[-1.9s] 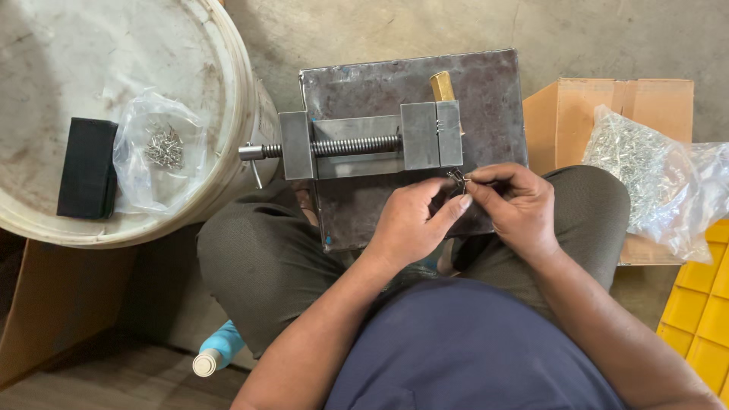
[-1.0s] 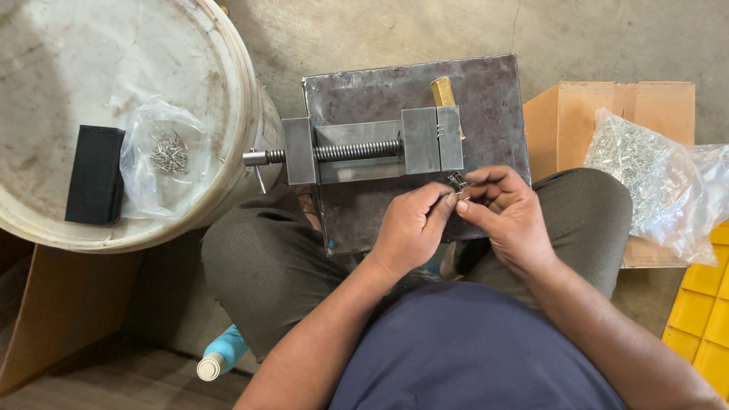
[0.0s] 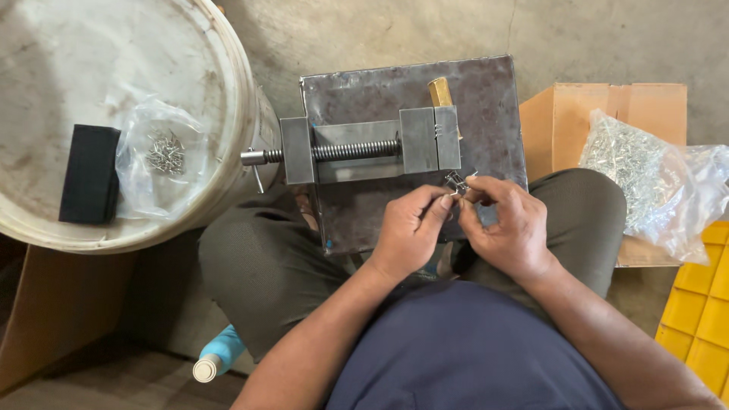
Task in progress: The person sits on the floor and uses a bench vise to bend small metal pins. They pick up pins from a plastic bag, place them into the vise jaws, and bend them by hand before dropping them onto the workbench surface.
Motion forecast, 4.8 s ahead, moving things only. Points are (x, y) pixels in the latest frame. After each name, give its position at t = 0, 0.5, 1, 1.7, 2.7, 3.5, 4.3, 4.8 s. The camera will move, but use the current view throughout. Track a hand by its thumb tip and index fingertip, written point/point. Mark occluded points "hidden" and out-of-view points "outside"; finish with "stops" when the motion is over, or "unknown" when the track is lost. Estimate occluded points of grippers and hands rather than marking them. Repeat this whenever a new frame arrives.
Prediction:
small metal pin: (456, 195) (452, 195) (452, 196) (472, 131) (461, 160) (451, 114) hidden hidden
left hand: (449, 199)/(454, 198) (445, 199)/(453, 200) (446, 198)/(452, 204) (443, 190)/(450, 202) (445, 190)/(451, 205) (459, 204)/(462, 197) (438, 193)/(438, 196) (447, 199)/(441, 205)
right hand: (464, 201)/(476, 180) (465, 206)/(466, 197) (459, 209)/(459, 197) (482, 135)/(496, 112) (471, 168)/(469, 153) (462, 117)/(465, 107) (484, 168)/(485, 158) (474, 172)/(475, 162)

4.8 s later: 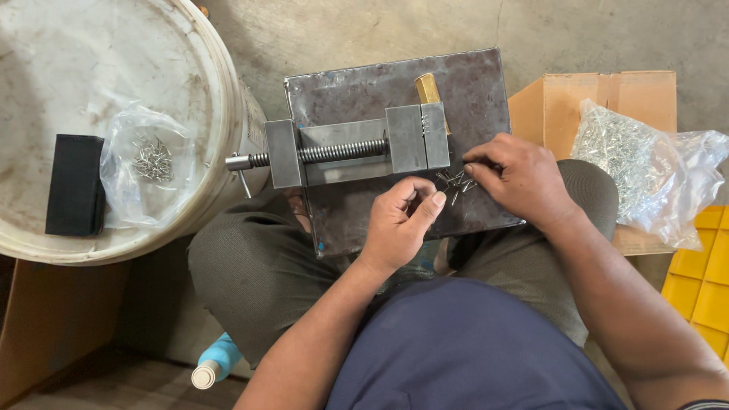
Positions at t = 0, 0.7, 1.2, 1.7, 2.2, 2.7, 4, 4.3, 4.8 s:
small metal pin: (464, 166) (460, 196) (449, 127) (440, 118) hidden hidden hidden hidden hidden
left hand: (441, 197)/(436, 203) (455, 201)/(455, 200) (459, 206)/(455, 200) (459, 204)/(455, 197) (446, 194)/(442, 197) (446, 194)/(444, 194) (438, 185)/(434, 185) (433, 184)/(433, 180) (444, 190)/(454, 191)
right hand: (468, 169)/(469, 159) (465, 196)/(462, 199) (463, 129)/(468, 120) (451, 125)/(453, 113) (467, 155)/(466, 145) (465, 151)/(467, 144) (455, 179)/(463, 170) (459, 167)/(458, 155) (453, 180)/(461, 173)

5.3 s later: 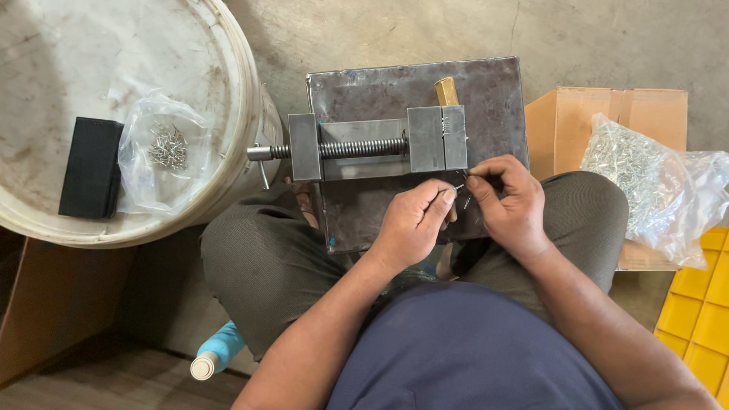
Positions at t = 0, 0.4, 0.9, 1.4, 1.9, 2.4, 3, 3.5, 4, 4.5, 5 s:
small metal pin: (460, 187) (452, 190) (464, 199) (458, 196) (451, 142) (451, 132) hidden hidden hidden hidden hidden
small metal pin: hidden hidden hidden hidden hidden hidden (459, 206) (459, 206) (466, 206) (472, 213) (478, 219)
left hand: (451, 194)/(456, 203) (449, 192)/(457, 187) (464, 214)/(464, 206) (446, 196)/(457, 211) (460, 202)/(463, 206) (458, 200)/(462, 201) (441, 186)/(437, 191) (436, 175)/(433, 171) (441, 177)/(436, 168) (429, 181)/(427, 170) (439, 187)/(434, 178)
right hand: (471, 178)/(477, 174) (456, 201)/(462, 185) (470, 200)/(474, 192) (465, 200)/(466, 193) (463, 145)/(465, 136) (456, 140)/(459, 130) (474, 129)/(473, 117) (469, 204)/(470, 194) (463, 214)/(460, 199) (470, 222)/(470, 205) (469, 225)/(471, 208)

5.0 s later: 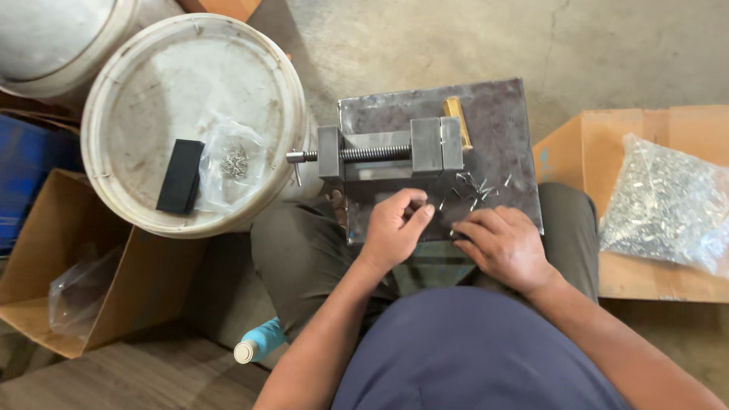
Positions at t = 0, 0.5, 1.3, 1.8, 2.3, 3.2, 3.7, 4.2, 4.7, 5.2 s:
small metal pin: (452, 233) (457, 225) (423, 217) (409, 166) (404, 167) (410, 150) hidden hidden hidden hidden
left hand: (430, 209)/(426, 202) (462, 240)/(452, 237) (432, 225)/(442, 235) (437, 225)/(440, 222) (441, 228)/(444, 223) (447, 232)/(449, 227) (413, 214)/(419, 217) (420, 215)/(421, 211) (434, 217)/(430, 212) (453, 240)/(449, 238)
right hand: (460, 244)/(458, 228) (472, 237)/(468, 227) (446, 230)/(447, 221) (443, 169)/(444, 165) (437, 170)/(439, 166) (442, 151)/(443, 146) (461, 186)/(460, 182) (443, 232)/(448, 218) (453, 237)/(449, 225) (456, 241)/(452, 227)

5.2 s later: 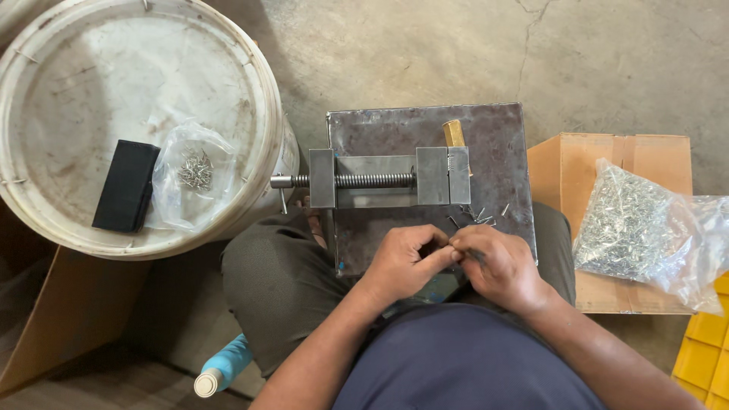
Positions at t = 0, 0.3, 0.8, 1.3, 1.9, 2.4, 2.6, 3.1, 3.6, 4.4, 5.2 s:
small metal pin: (451, 243) (446, 237) (458, 216) (442, 165) hidden hidden hidden hidden hidden hidden hidden
small metal pin: (505, 208) (505, 208) (505, 208) (505, 208) (505, 208) (493, 208) (494, 205) (489, 208) (481, 207) hidden hidden
small metal pin: hidden hidden hidden hidden hidden hidden hidden hidden hidden (491, 215) (474, 202)
left hand: (458, 253)/(451, 248) (444, 245)/(446, 250) (435, 243)/(443, 244) (445, 253)/(447, 243) (434, 246)/(434, 236) (433, 242)/(433, 233) (435, 243)/(436, 234) (435, 245)/(436, 238) (437, 248)/(437, 240) (440, 248)/(441, 233) (436, 246)/(438, 248)
right hand: (458, 252)/(460, 239) (450, 252)/(457, 236) (468, 212)/(468, 208) (452, 167)/(452, 158) (501, 183)/(504, 174) (491, 211)/(498, 202) (493, 212)/(499, 201) (492, 220)/(496, 213) (493, 214)/(494, 208) (497, 217)/(497, 216) (477, 204)/(482, 199)

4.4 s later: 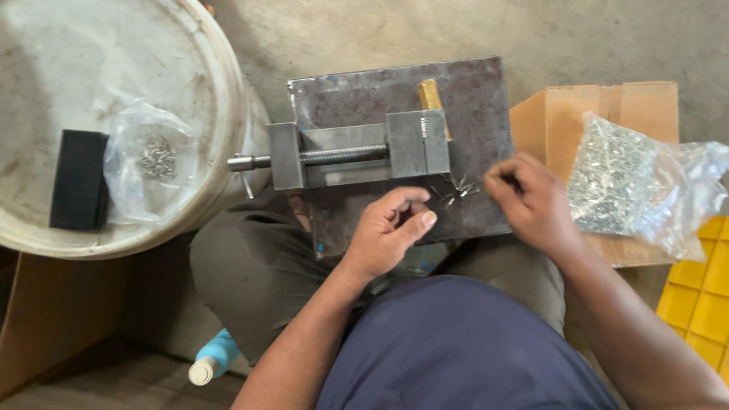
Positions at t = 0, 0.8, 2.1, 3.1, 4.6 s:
small metal pin: (485, 178) (466, 164) (432, 113) hidden hidden
small metal pin: hidden hidden hidden (458, 180) (441, 201)
left hand: (431, 216)/(432, 201) (426, 215)/(429, 217) (435, 220)/(433, 211) (431, 212)/(430, 209) (432, 205)/(438, 210)
right hand: (492, 180)/(492, 179) (469, 167)/(475, 160) (445, 118)/(445, 105) (466, 188)/(470, 183) (457, 197)/(452, 206)

